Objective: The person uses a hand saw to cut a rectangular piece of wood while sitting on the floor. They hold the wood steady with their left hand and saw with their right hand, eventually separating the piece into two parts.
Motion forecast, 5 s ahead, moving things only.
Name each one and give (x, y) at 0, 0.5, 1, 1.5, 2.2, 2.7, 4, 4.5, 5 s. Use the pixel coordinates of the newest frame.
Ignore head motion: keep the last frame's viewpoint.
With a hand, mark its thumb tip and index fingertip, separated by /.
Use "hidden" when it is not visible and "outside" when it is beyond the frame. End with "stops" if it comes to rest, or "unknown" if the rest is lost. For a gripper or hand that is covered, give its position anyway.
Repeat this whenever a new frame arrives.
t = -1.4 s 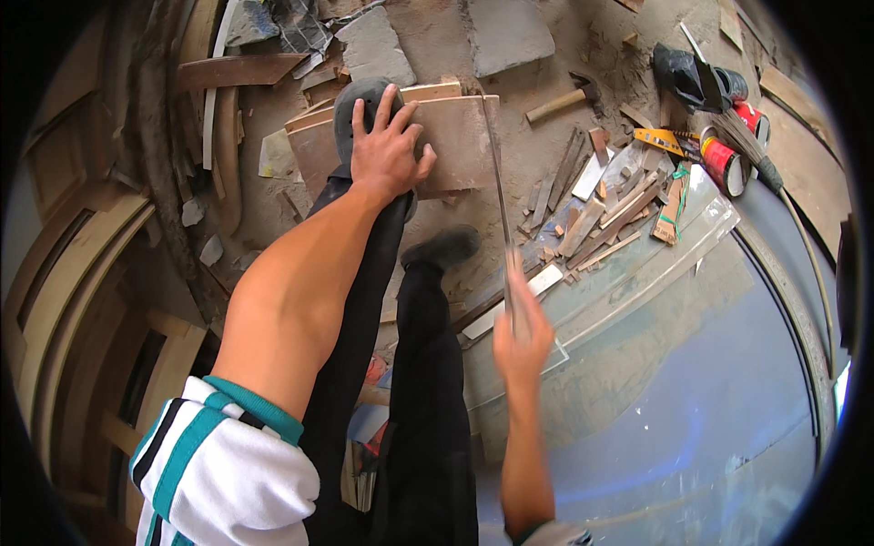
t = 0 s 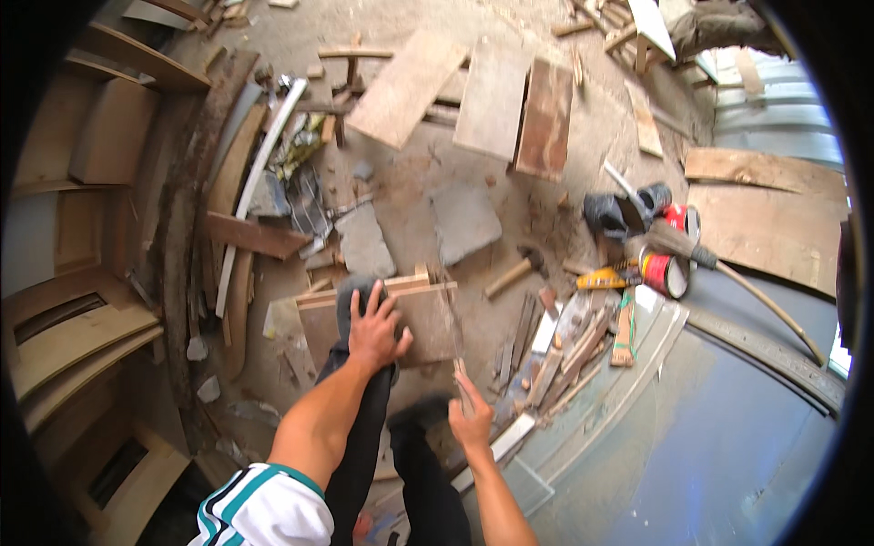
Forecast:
hand saw with wooden handle: (453, 334) (455, 316) (449, 295) (441, 308) (457, 381) (447, 328) (453, 346) (456, 297) (451, 303)
right hand: (459, 399)/(460, 372) (459, 381)/(462, 355) (456, 359)/(458, 334) (458, 378)/(459, 350) (464, 435)/(464, 409) (455, 387)/(458, 361) (456, 399)/(457, 374) (463, 351)/(465, 325) (463, 347)/(462, 322)

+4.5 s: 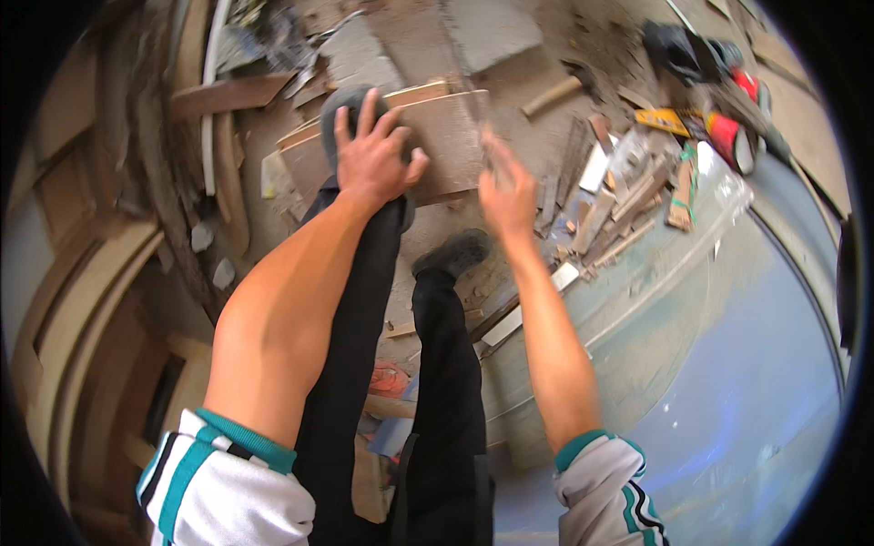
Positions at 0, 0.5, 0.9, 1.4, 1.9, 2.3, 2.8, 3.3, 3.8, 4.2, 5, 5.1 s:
hand saw with wooden handle: (472, 102) (466, 110) (473, 107) (465, 140) (475, 205) (466, 156) (481, 222) (488, 229) (470, 182) (484, 209) (483, 203) (478, 181)
left hand: (417, 158)/(407, 138) (414, 155)/(400, 135) (417, 147)/(404, 126) (403, 159)/(391, 140) (395, 161)/(383, 143) (399, 159)/(385, 141) (397, 163)/(385, 145) stops
right hand: (488, 175)/(489, 140) (488, 170)/(485, 135) (487, 179)/(487, 144) (485, 223)/(485, 186) (496, 304)/(497, 266) (483, 240)/(484, 205) (497, 316)/(495, 281) (505, 319)/(507, 281) (486, 265)/(487, 228) (499, 284)/(497, 245) (508, 264)/(499, 216) (504, 256)/(498, 211)

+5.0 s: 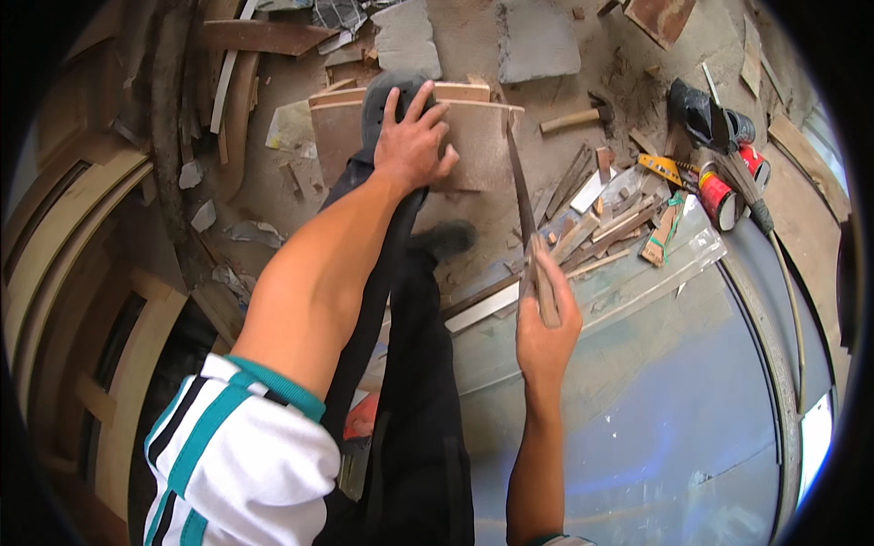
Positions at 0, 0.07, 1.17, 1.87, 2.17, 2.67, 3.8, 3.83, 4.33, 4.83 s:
hand saw with wooden handle: (526, 216) (525, 195) (512, 173) (517, 180) (507, 247) (510, 230) (510, 202) (509, 228) (505, 259) (507, 244)
right hand: (530, 274)/(535, 231) (527, 265)/(533, 226) (505, 254)/(515, 219) (508, 248)/(517, 215) (497, 333)/(506, 303) (500, 312)/(510, 282) (503, 268)/(512, 236) (499, 300)/(507, 268) (497, 319)/(502, 291) (498, 311)/(509, 279)

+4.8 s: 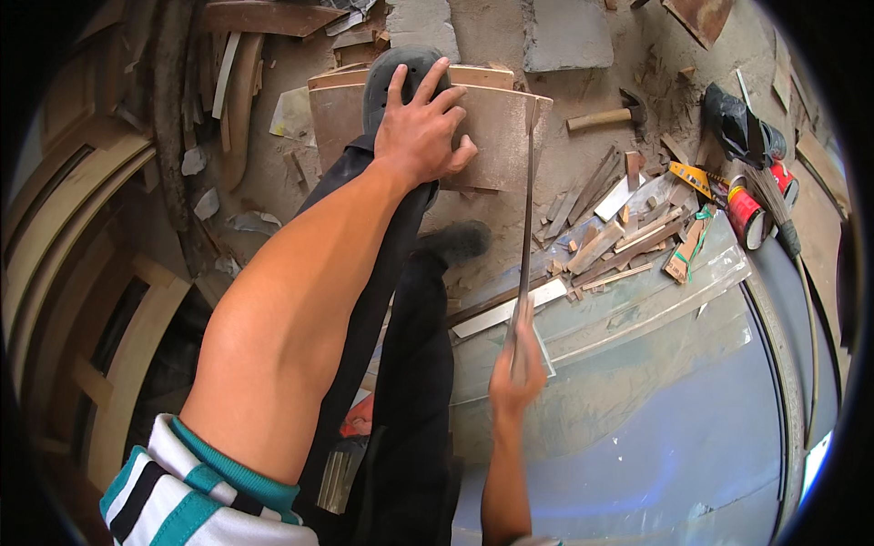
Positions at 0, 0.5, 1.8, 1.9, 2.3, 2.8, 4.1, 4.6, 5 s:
hand saw with wooden handle: (526, 253) (535, 205) (484, 295) (474, 293) (537, 296) (560, 245) (548, 167) (545, 204) (557, 191)
left hand: (464, 138)/(457, 116) (469, 137)/(464, 112) (474, 135)/(463, 107) (475, 140)/(466, 112) (461, 129)/(459, 106) (463, 130)/(460, 110) (484, 123)/(468, 112) (518, 267)/(490, 262) (581, 379)/(570, 353)
right hand: (511, 329)/(525, 294) (523, 282)/(535, 248) (470, 376)/(477, 348) (442, 374)/(444, 349) (517, 381)/(542, 356) (552, 317)/(569, 286) (564, 217)/(562, 194) (543, 263)/(547, 233) (537, 235)/(541, 209)

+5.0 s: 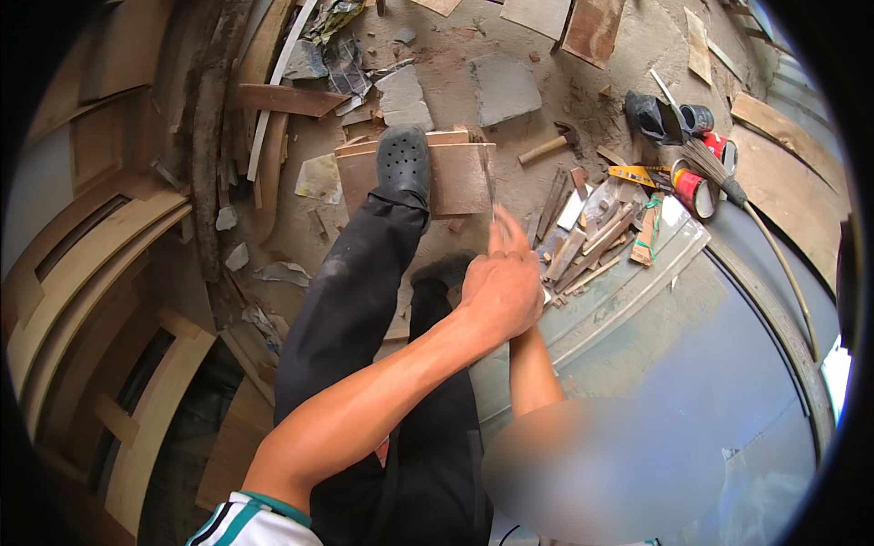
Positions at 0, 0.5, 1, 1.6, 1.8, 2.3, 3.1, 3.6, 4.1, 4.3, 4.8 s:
hand saw with wooden handle: (492, 198) (477, 210) (481, 233) (502, 166) (476, 225) (476, 236) (473, 236) (478, 261) (476, 237) (494, 183) (480, 211)
left hand: (524, 291)/(512, 277) (456, 265)/(451, 251) (415, 224)/(416, 213) (434, 236)/(436, 221) (405, 240)/(409, 226) (411, 262)/(417, 243) (422, 268)/(426, 251) (414, 254)/(418, 238) (436, 250)/(435, 232) (447, 256)/(446, 239) (435, 257)/(435, 238)
right hand: (485, 227)/(485, 212) (487, 244)/(490, 227) (484, 269)/(486, 250) (493, 199)/(498, 187) (482, 265)/(484, 249) (480, 284)/(482, 260) (478, 279)/(483, 252) (477, 298)/(479, 269) (482, 276)/(485, 250) (488, 229)/(493, 206) (486, 273)/(488, 245)

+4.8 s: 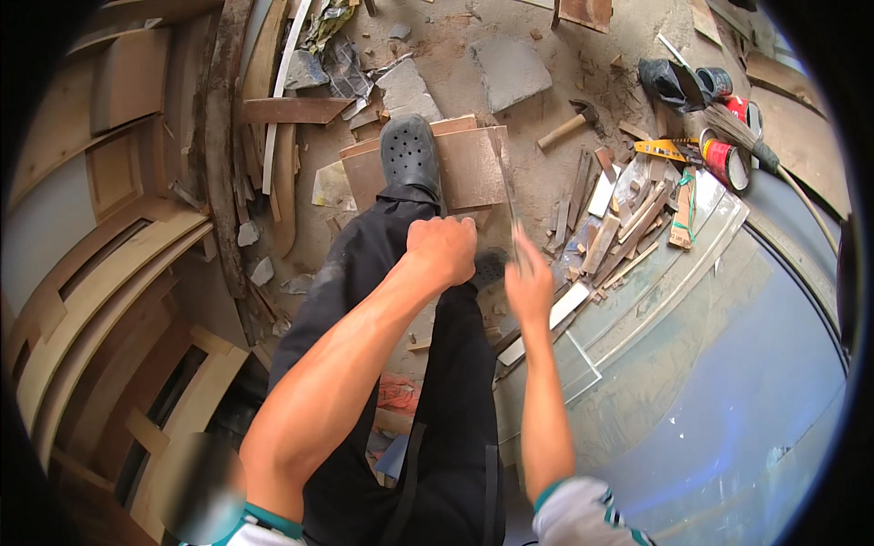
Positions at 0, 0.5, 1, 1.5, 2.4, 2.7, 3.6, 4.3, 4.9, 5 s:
hand saw with wooden handle: (509, 198) (509, 241) (513, 244) (505, 212) (513, 200) (502, 200) (505, 232) (535, 166) (505, 213) (508, 226)
left hand: (458, 249)/(460, 229) (452, 263)/(454, 246) (446, 258)/(448, 240) (453, 256)/(455, 240) (438, 230)/(443, 222) (440, 224)/(448, 210) (427, 238)/(438, 224) (456, 247)/(465, 233) (449, 261)/(454, 254) (440, 261)/(446, 251)
right hand: (520, 268)/(521, 236) (516, 296)/(518, 264) (515, 300)/(516, 268) (516, 259)/(519, 231) (516, 255)/(520, 225) (512, 257)/(515, 227) (506, 292)/(510, 263) (520, 217)/(523, 190) (513, 270)/(516, 241) (513, 277)/(516, 248)

